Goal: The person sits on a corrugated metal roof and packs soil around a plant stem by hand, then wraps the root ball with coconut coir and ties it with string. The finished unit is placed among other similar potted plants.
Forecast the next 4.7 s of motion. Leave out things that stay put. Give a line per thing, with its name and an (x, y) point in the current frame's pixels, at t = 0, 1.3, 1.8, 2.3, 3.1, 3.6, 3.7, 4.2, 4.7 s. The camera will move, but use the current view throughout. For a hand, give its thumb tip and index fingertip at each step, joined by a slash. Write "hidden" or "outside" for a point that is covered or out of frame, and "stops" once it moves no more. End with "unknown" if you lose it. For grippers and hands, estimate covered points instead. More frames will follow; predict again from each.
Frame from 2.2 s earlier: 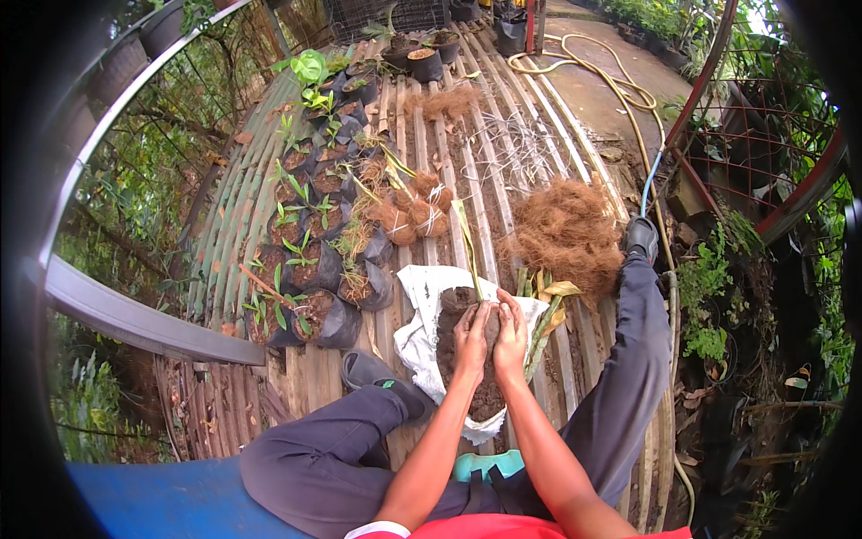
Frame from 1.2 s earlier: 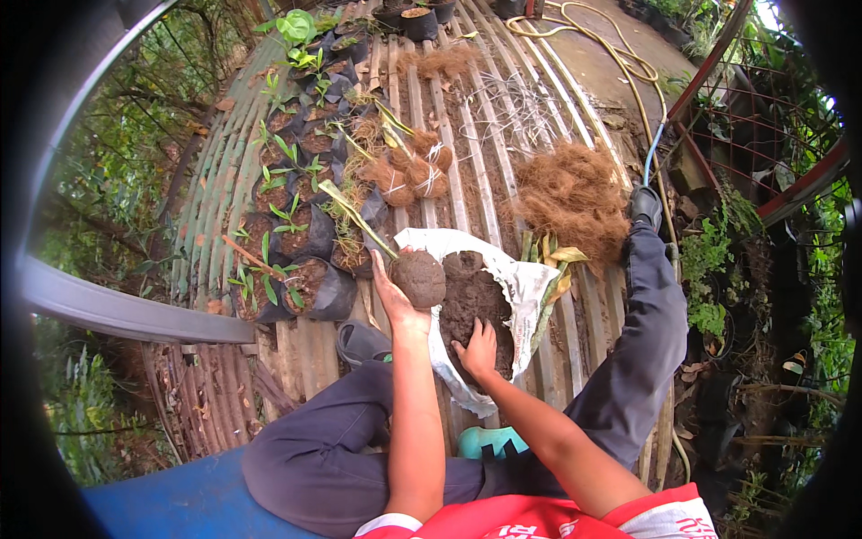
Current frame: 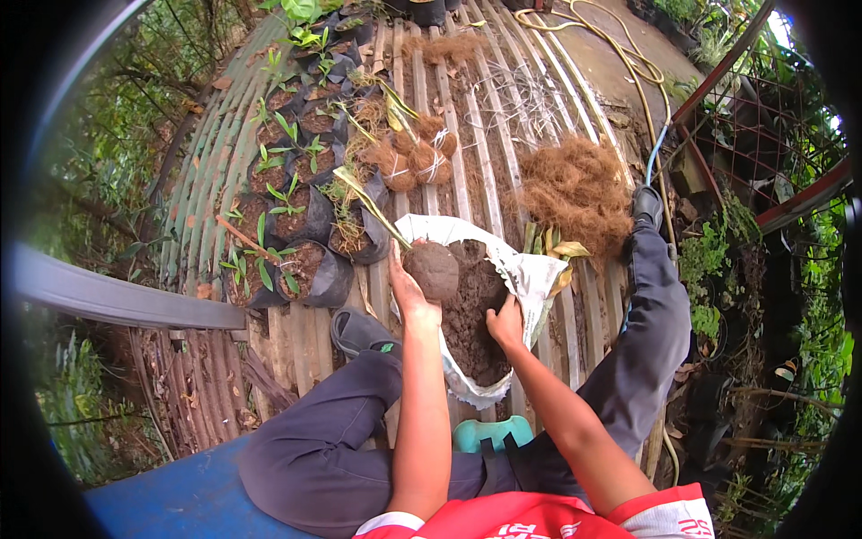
soil ball with green plant stem: (431, 269) (437, 268) (441, 272) (448, 288) (460, 317) (469, 319) (473, 315) stops
left hand: (391, 244)/(418, 241) (396, 239)/(424, 236) (404, 241)/(429, 242) (421, 253)/(446, 260) (447, 281)/(464, 294) (445, 285)/(464, 298) (448, 284)/(465, 298) stops
right hand: (491, 311)/(512, 291) (453, 341)/(464, 319) (464, 332)/(472, 324) (483, 319)/(483, 314) (491, 305)/(489, 299) (503, 292)/(487, 290) (491, 294)/(481, 290) (467, 305)/(471, 289) (490, 291)/(485, 281)

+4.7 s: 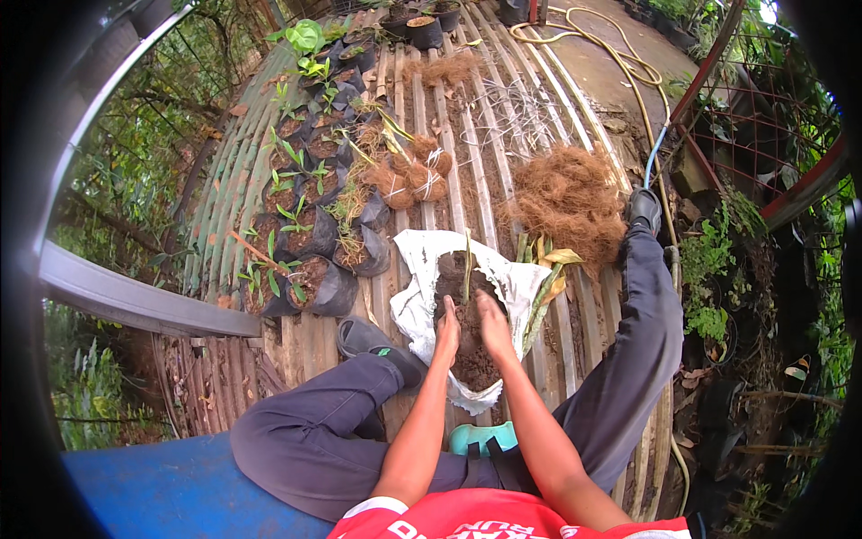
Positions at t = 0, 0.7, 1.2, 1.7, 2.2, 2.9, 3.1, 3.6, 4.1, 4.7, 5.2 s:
soil ball with green plant stem: (466, 323) (486, 320) (486, 316) (491, 316) (494, 315) (491, 320) (487, 322) (505, 315) (475, 320) (499, 307) (481, 330)
left hand: (446, 296)/(457, 308) (496, 303)/(465, 291) (506, 322)/(505, 309) (509, 323)/(505, 298) (511, 320)/(508, 300) (509, 322)/(507, 309) (506, 327)/(504, 313) (493, 292)/(477, 273) (470, 305)/(473, 314) (521, 308)/(493, 273) (506, 328)/(500, 315)
right hand: (480, 303)/(478, 295) (501, 302)/(484, 294) (495, 294)/(476, 287) (494, 296)/(476, 291) (499, 294)/(479, 290) (493, 299)/(473, 295) (491, 298)/(470, 295) (506, 295)/(492, 289) (477, 295)/(466, 285) (516, 289)/(496, 278) (496, 305)/(482, 299)

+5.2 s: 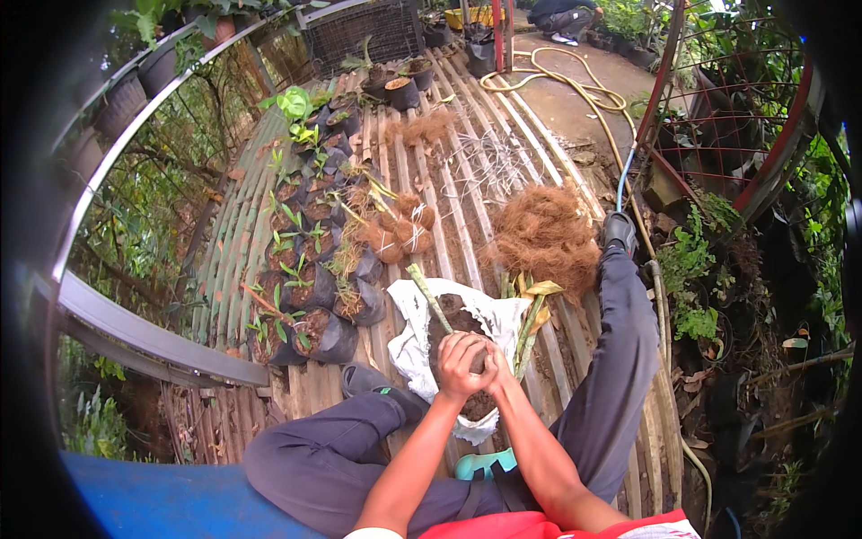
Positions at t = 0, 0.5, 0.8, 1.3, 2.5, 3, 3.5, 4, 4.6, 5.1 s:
soil ball with green plant stem: (470, 360) (470, 333) (467, 334) (485, 323) (485, 341) (464, 335) (464, 347) (481, 338) (478, 354) (483, 331)
left hand: (491, 354)/(484, 343) (456, 313)/(459, 310) (467, 319)/(459, 317) (500, 324)/(476, 302) (504, 337)/(499, 323) (459, 306)/(465, 312) (458, 329)/(463, 330) (475, 316)/(464, 311) (488, 346)/(486, 335) (483, 323)/(471, 305)
right hand: (483, 337)/(469, 333) (481, 312)/(476, 296) (479, 314)/(470, 304) (501, 310)/(488, 301) (501, 324)/(483, 313) (470, 319)/(467, 305) (463, 329)/(465, 316) (495, 322)/(481, 314) (490, 328)/(469, 322) (497, 315)/(483, 305)

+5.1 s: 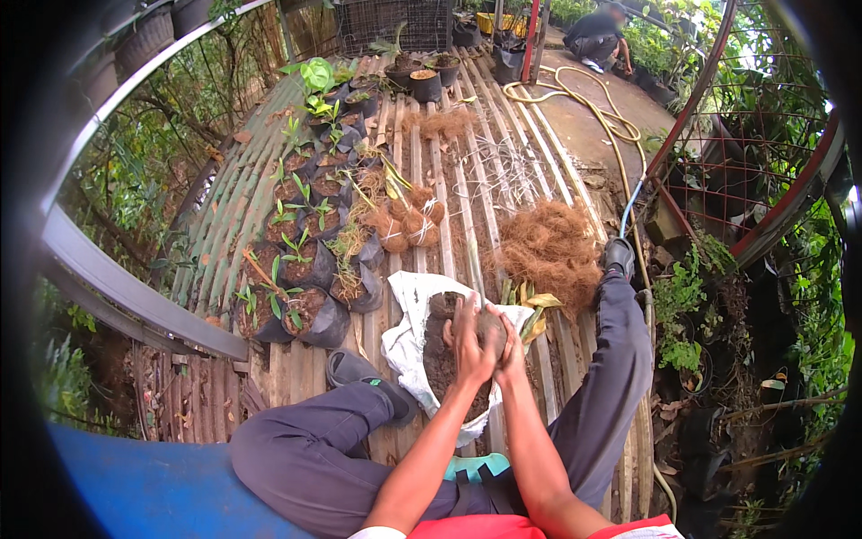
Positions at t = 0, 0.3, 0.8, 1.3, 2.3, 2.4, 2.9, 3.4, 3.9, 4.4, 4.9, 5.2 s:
soil ball with green plant stem: (488, 334) (473, 338) (469, 342) (483, 337) (480, 331) (484, 329) (510, 320) (506, 330) (519, 315) (507, 336) (516, 302) (468, 308)
left hand: (491, 326)/(479, 306) (466, 310)/(472, 309) (463, 320)/(471, 320) (489, 318)/(472, 311) (472, 303)/(481, 302) (480, 307)/(482, 303) (485, 281)/(494, 290) (518, 303)/(506, 305) (533, 301)/(505, 274) (525, 333)/(525, 322) (482, 270)/(501, 262) (427, 279)/(462, 276)
right hand: (502, 320)/(488, 308) (481, 316)/(477, 300) (481, 320)/(475, 308) (498, 328)/(486, 319) (502, 308)/(490, 300) (506, 308)/(494, 298) (527, 305)/(512, 294) (526, 304)/(512, 291) (542, 307)/(525, 291) (521, 316)/(503, 305) (552, 276)/(525, 259) (500, 275)/(480, 267)

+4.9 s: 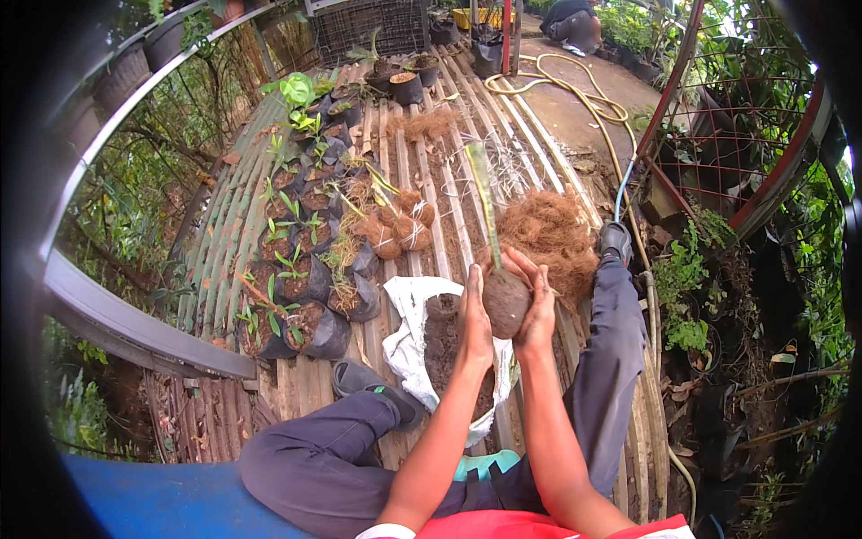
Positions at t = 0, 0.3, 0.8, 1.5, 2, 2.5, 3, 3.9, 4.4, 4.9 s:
soil ball with green plant stem: (505, 300) (459, 310) (433, 311) (390, 323) (389, 319) (389, 321) (413, 325) (423, 335) (420, 330) (412, 330)
left hand: (466, 272)/(487, 261) (416, 285)/(451, 278) (407, 285)/(430, 280) (361, 303)/(374, 299) (360, 305)/(372, 300) (361, 307)/(375, 300) (385, 306)/(403, 301) (397, 313)/(416, 311) (392, 310)/(410, 306) (384, 313)/(401, 307)
right hand: (539, 271)/(511, 255) (487, 274)/(468, 268) (438, 287)/(443, 265) (441, 371)/(466, 351) (431, 381)/(453, 359) (444, 394)/(449, 380) (480, 352)/(470, 356) (475, 382)/(470, 370) (467, 382)/(463, 371) (461, 383)/(462, 373)

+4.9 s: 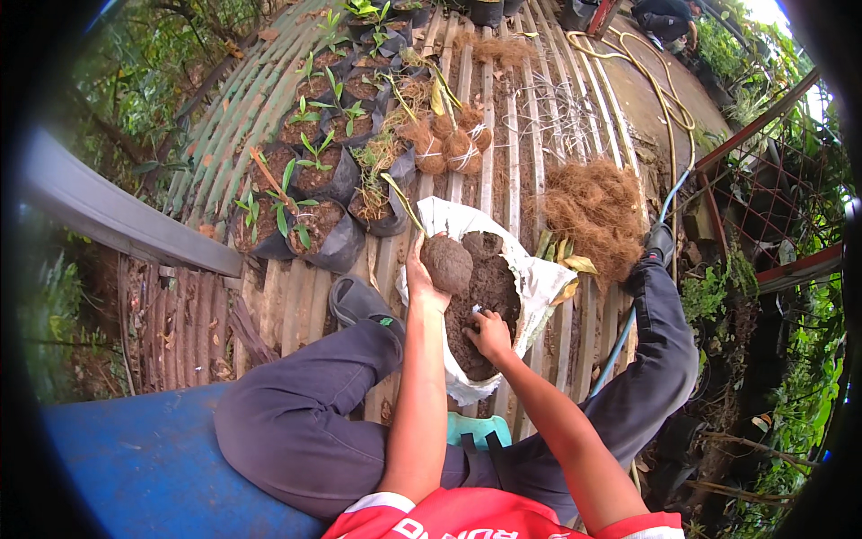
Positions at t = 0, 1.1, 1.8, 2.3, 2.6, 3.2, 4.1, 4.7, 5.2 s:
right hand: (469, 331)/(473, 321) (510, 274)/(509, 276) (488, 301)/(494, 309) (484, 312)/(492, 302) (481, 310)/(489, 301) (509, 296)/(505, 297) (566, 244)/(554, 244) (645, 174)/(646, 174) (483, 316)/(490, 295)

